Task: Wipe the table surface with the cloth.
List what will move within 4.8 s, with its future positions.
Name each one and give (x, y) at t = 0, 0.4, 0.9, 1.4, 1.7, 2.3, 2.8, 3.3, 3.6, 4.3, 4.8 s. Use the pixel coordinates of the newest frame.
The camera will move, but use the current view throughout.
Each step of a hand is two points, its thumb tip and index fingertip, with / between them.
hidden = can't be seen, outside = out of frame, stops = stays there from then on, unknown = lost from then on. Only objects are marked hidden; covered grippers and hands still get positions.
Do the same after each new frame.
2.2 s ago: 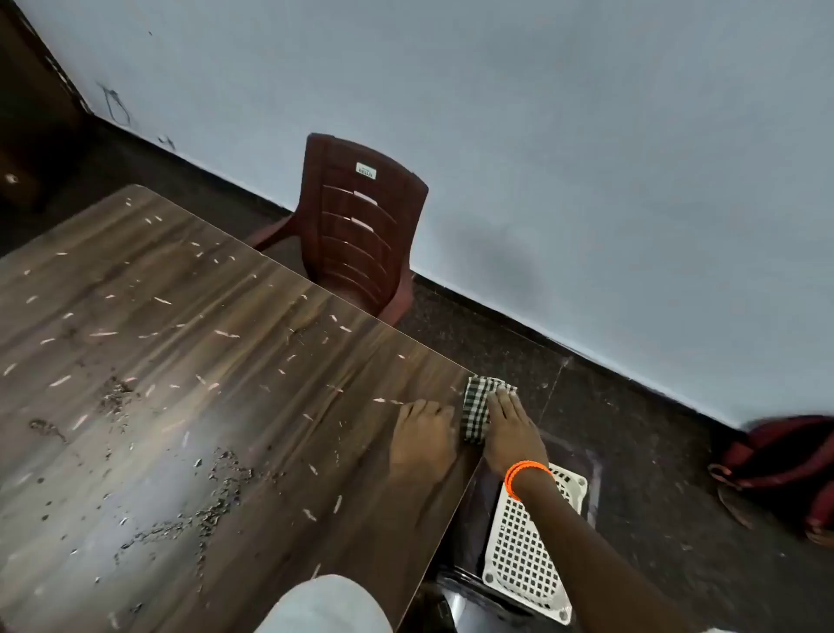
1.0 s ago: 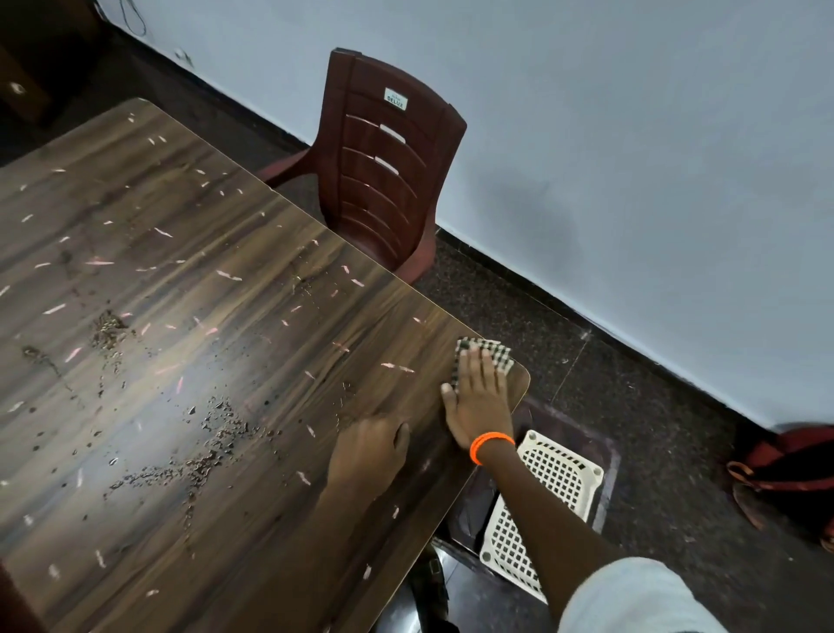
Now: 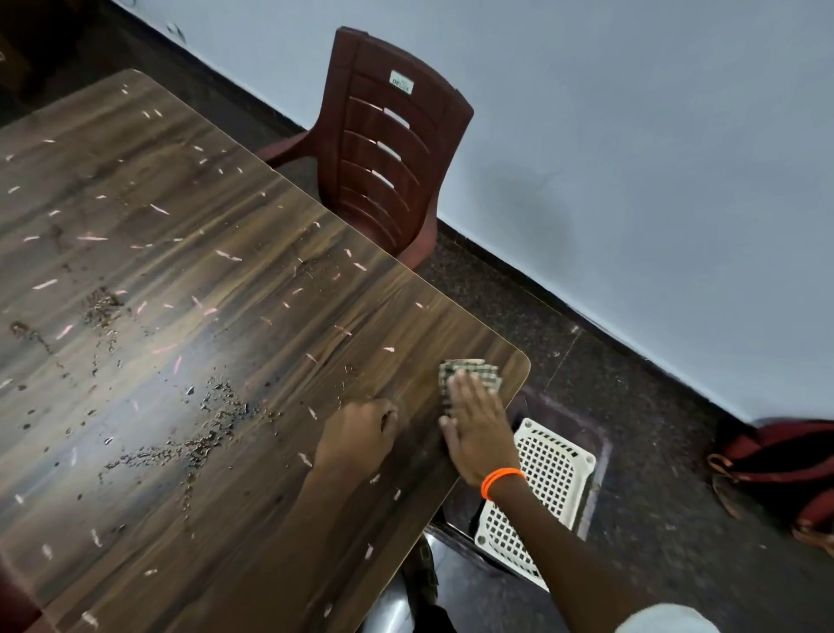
green and white checkered cloth: (468, 382) (488, 371) (443, 400) (379, 416) (388, 380) (373, 370) (338, 445) (315, 570) (349, 549) outside outside
left hand: (392, 410)/(393, 415) (386, 427)/(388, 419) (360, 435)/(341, 401) (300, 458)/(275, 426) (298, 457)/(275, 428) (269, 489)/(240, 459) (190, 572)/(160, 538) (182, 613)/(156, 573) outside/(168, 608) outside outside
right hand: (447, 418)/(456, 379) (457, 404)/(474, 368) (424, 439)/(429, 397) (372, 463)/(367, 419) (368, 422)/(372, 380) (348, 409)/(355, 368) (332, 494)/(323, 448) outside/(302, 582) (327, 611)/(334, 551) outside outside

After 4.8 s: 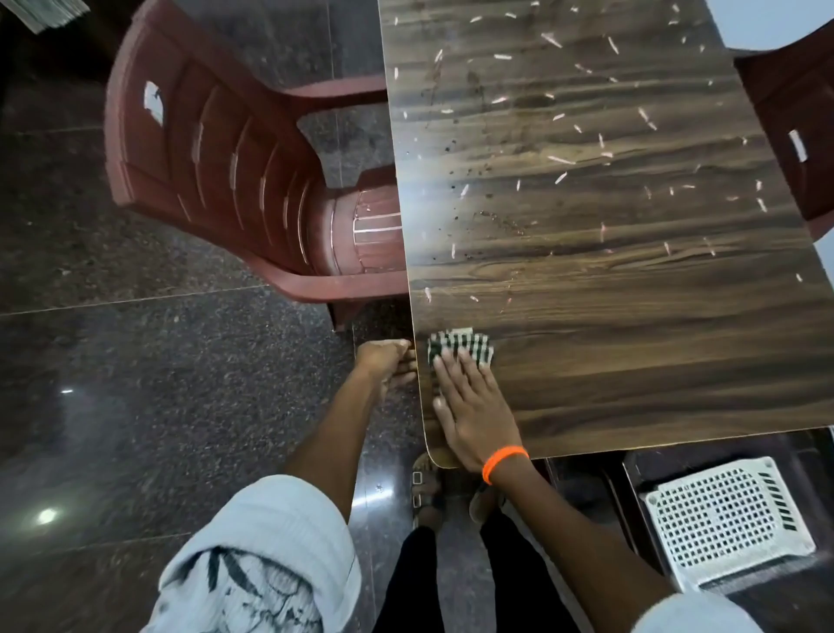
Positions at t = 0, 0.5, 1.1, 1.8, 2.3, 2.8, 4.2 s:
green and white checkered cloth: (460, 352) (443, 341) (433, 280) (432, 257) (446, 260) (578, 260) (592, 216)
left hand: (405, 345)/(415, 345) (402, 328)/(417, 347) (407, 321)/(416, 315) (408, 301)/(415, 295) (404, 261)/(415, 261) (401, 229)/(409, 232) (401, 216)/(409, 213)
right hand: (441, 400)/(443, 358) (429, 385)/(427, 347) (422, 324)/(415, 290) (426, 300)/(415, 269) (424, 301)/(425, 268) (538, 272)/(565, 261) (547, 219)/(581, 217)

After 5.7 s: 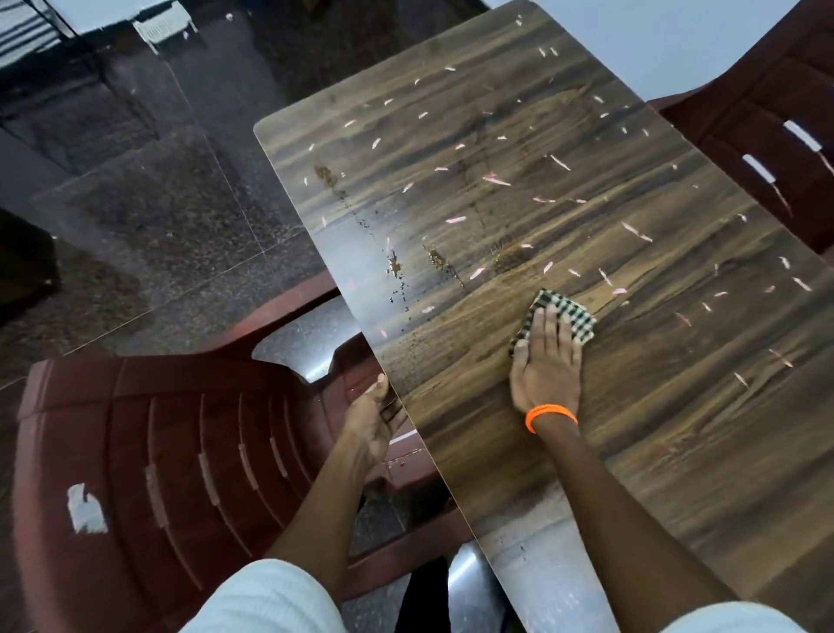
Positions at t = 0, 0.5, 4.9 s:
green and white checkered cloth: (554, 322) (478, 287) hidden
right hand: (525, 347)/(544, 317) (460, 325)/(461, 287) unknown

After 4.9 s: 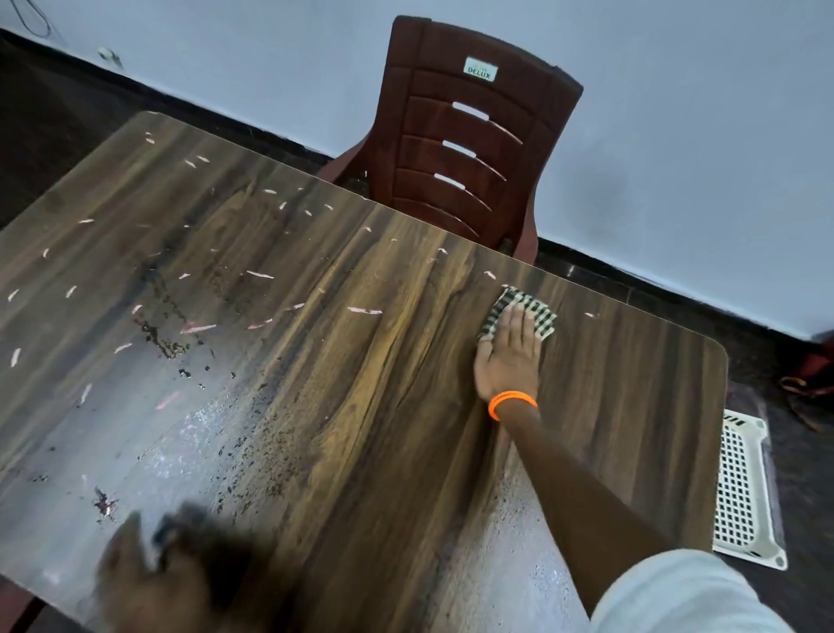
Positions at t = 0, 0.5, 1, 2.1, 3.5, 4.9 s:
green and white checkered cloth: hidden (583, 330) (556, 333) (494, 270) (302, 275) (271, 259)

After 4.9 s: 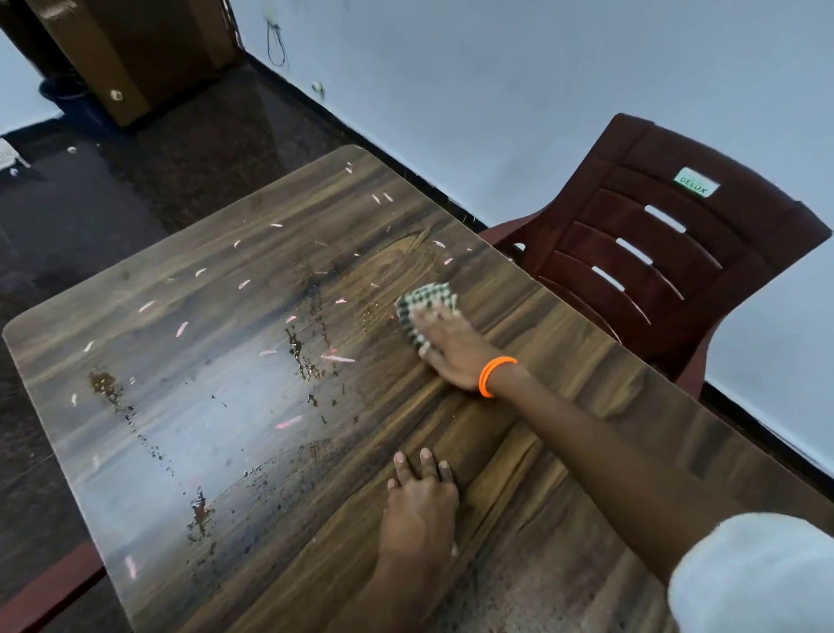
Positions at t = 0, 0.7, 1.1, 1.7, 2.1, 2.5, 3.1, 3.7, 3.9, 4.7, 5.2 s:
green and white checkered cloth: (427, 313) (370, 356) (415, 333) (303, 424) (395, 343) (195, 501) (132, 556) (195, 406) (196, 402) (132, 442) (140, 436)
left hand: (438, 541)/(438, 456) (437, 544)/(437, 456) (436, 532)/(436, 457) (265, 595)/(201, 558) (264, 607)/(197, 576) (245, 621)/(188, 589) outside (195, 580)/(117, 564) (200, 577)/(116, 561) (206, 581)/(78, 525) (209, 578)/(81, 519)
right hand: (425, 348)/(418, 311) (389, 392)/(364, 359) (403, 371)/(404, 337) (294, 477)/(293, 428) (379, 376)/(389, 341) (230, 536)/(195, 509) (173, 580)/(131, 557) (199, 444)/(188, 409) (185, 451)/(182, 406) (161, 470)/(135, 443) (154, 477)/(132, 440)

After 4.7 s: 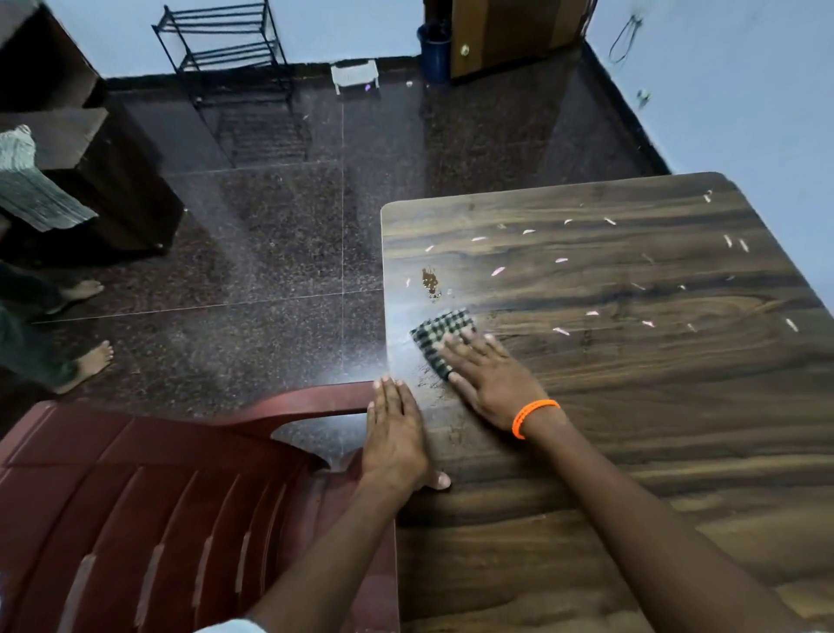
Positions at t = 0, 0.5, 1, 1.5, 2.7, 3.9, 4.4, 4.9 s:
green and white checkered cloth: (444, 341) (452, 340) (417, 312) (421, 280) (557, 356) (809, 334) (692, 288) (614, 331)
left hand: (451, 480)/(395, 376) (454, 480)/(397, 374) (450, 482)/(396, 373) (449, 481)/(395, 372) (547, 471)/(498, 366) (582, 493)/(575, 387) (578, 490)/(575, 383) (584, 496)/(576, 386)
right hand: (455, 375)/(443, 342) (447, 377)/(443, 339) (417, 346)/(410, 311) (416, 314)/(411, 283) (573, 394)/(558, 361) (791, 358)/(797, 331) (675, 318)/(673, 289) (609, 369)/(603, 336)

